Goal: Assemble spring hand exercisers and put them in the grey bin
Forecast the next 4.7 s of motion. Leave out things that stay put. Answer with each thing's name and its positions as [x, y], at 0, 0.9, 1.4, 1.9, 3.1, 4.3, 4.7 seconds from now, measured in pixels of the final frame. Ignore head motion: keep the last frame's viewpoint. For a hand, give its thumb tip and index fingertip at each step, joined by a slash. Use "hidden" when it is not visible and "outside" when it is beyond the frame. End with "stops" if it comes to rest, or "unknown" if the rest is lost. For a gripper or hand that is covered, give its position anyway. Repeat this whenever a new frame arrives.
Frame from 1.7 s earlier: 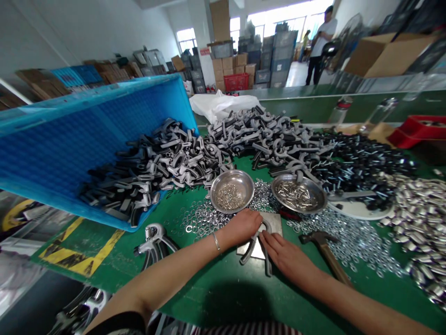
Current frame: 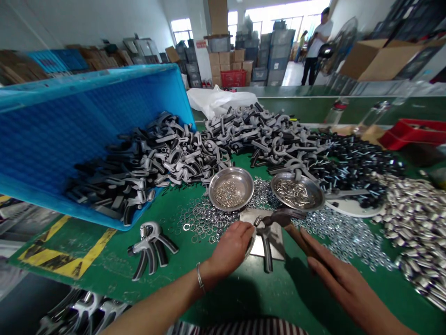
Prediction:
wooden-handled claw hammer: [304, 246] [353, 297] [353, 297] [353, 297] [353, 297] [316, 241] [328, 256]
red-handled screwdriver: [298, 215] [298, 215] [287, 212] [300, 210] [253, 214] [286, 230] [286, 230]
left hand: [249, 237]/[255, 229] [221, 189]/[222, 189] [223, 191]/[224, 192] [254, 241]/[254, 242] [257, 241]/[256, 241] [261, 230]/[257, 231] [254, 242]/[261, 232]

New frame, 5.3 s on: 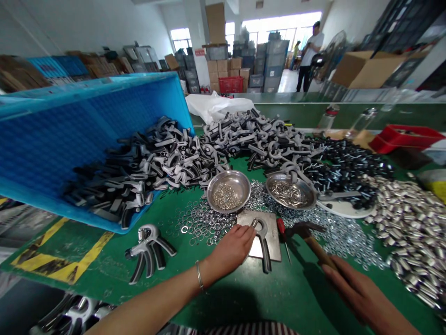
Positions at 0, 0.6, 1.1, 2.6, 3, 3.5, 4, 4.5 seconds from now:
wooden-handled claw hammer: [322, 255] [303, 261] [303, 262] [290, 234] [275, 237] [292, 254] [310, 271] [326, 298]
grey and black spring hand exerciser: [261, 238] [258, 231] [258, 232] [257, 233] [258, 233] [248, 238] [148, 240] [145, 240]
left hand: [252, 243]/[259, 233] [248, 237]/[254, 226] [248, 238]/[256, 228] [246, 232]/[245, 226] [247, 231]/[244, 228] [234, 239]/[231, 235] [150, 229]/[151, 218] [296, 226]/[295, 228]
right hand: [325, 267]/[316, 262] [301, 268]/[295, 265] [300, 269]/[299, 275] [292, 245]/[287, 243] [278, 239]/[274, 232] unknown

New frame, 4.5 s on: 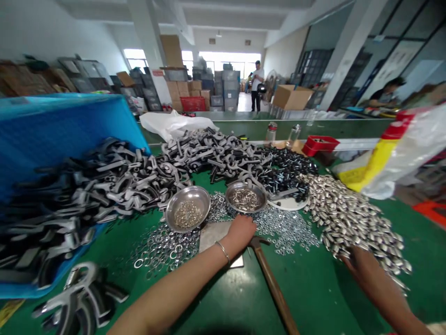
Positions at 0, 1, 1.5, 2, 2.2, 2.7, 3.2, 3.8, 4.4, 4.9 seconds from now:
steel coil spring: hidden hidden hidden hidden hidden [285, 217] [236, 253] [218, 252] [214, 256] [221, 241]
left hand: [253, 228]/[253, 230] [217, 226]/[216, 228] [221, 248]/[219, 249] [221, 253]/[216, 257] [224, 253]/[219, 257] [224, 255]/[223, 257] [223, 254]/[223, 251] [216, 256]/[218, 254] [142, 197]/[136, 193] [104, 188]/[97, 183]
right hand: [340, 256]/[342, 253] [316, 218]/[315, 217] [322, 241]/[341, 234] [303, 220]/[303, 213] [293, 232]/[295, 236] [282, 217]/[286, 219] [239, 248]/[237, 247] [219, 247]/[217, 250] [213, 256]/[212, 253] [218, 244]/[218, 242]

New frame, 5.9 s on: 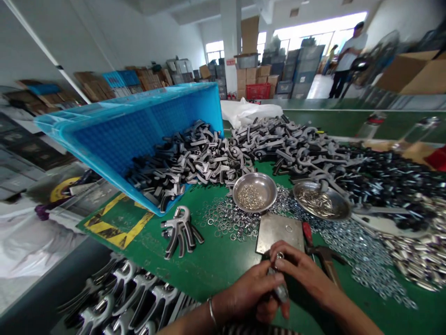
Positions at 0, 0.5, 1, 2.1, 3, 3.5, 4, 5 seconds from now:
steel coil spring: [279, 258] [222, 228] [263, 230] [291, 237] [268, 227] [274, 239] [267, 238] [270, 233]
grey and black T-shaped handle half: [277, 287] [226, 238] [271, 244] [303, 253] [283, 245] [284, 253] [276, 255] [281, 249]
black-knobbed adjusting screw: hidden hidden hidden hidden [293, 247] [290, 253] [284, 260] [286, 255]
left hand: [281, 278]/[285, 272] [232, 225]/[233, 234] [273, 233]/[272, 233] [310, 241]/[303, 253] [282, 228]/[284, 237] [286, 241]/[286, 245] [278, 244]/[277, 250] [279, 237]/[281, 241]
right hand: [276, 255]/[272, 260] [257, 235]/[255, 239] [279, 240]/[274, 244] [382, 193]/[388, 187] [300, 254]/[297, 247] [293, 251]/[290, 268] [282, 264]/[284, 274] [284, 258]/[286, 269]

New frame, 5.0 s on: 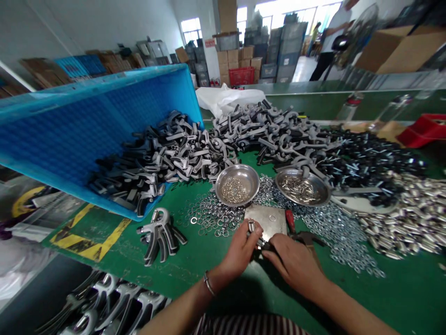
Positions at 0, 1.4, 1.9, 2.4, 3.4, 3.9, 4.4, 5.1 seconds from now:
wooden-handled claw hammer: [316, 258] [316, 258] [325, 265] [327, 254] [300, 233] [313, 249] stops
steel coil spring: [251, 226] [271, 220] [271, 220] [271, 220] [270, 230] [275, 227] [280, 223] [271, 234]
grey and black T-shaped handle half: [259, 244] [267, 227] [267, 227] [262, 226] [261, 229] [254, 228] [262, 224] [271, 267]
black-knobbed adjusting screw: [268, 247] [266, 234] [266, 234] [264, 235] [263, 237] [263, 240] [267, 236] hidden
left hand: [258, 231]/[261, 234] [298, 191]/[299, 196] [298, 195]/[300, 196] [263, 213]/[258, 217] [271, 240]/[261, 201] [269, 157]/[265, 154] unknown

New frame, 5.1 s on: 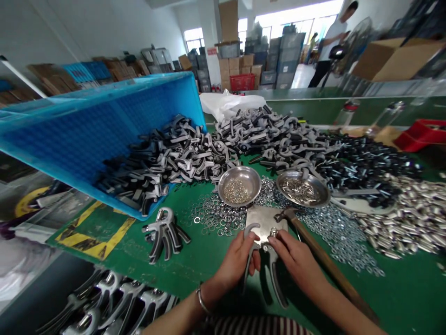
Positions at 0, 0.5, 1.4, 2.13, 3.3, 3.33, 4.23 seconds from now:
steel coil spring: [274, 233] [276, 239] [282, 253] [273, 224] stops
grey and black T-shaped handle half: [274, 263] [276, 269] [273, 283] [264, 240] stops
grey and black hooked handle half: [249, 245] [257, 246] [269, 253] [265, 220] [265, 220] [265, 220] [261, 218]
left hand: [254, 232]/[259, 241] [263, 234]/[267, 245] [281, 274]/[265, 248] [294, 185]/[292, 188] [264, 222]/[262, 225] stops
right hand: [270, 240]/[277, 250] [274, 243]/[276, 249] [270, 252]/[266, 256] [298, 190]/[295, 190] [289, 231]/[290, 237] [289, 228]/[289, 234] [290, 225]/[293, 220]

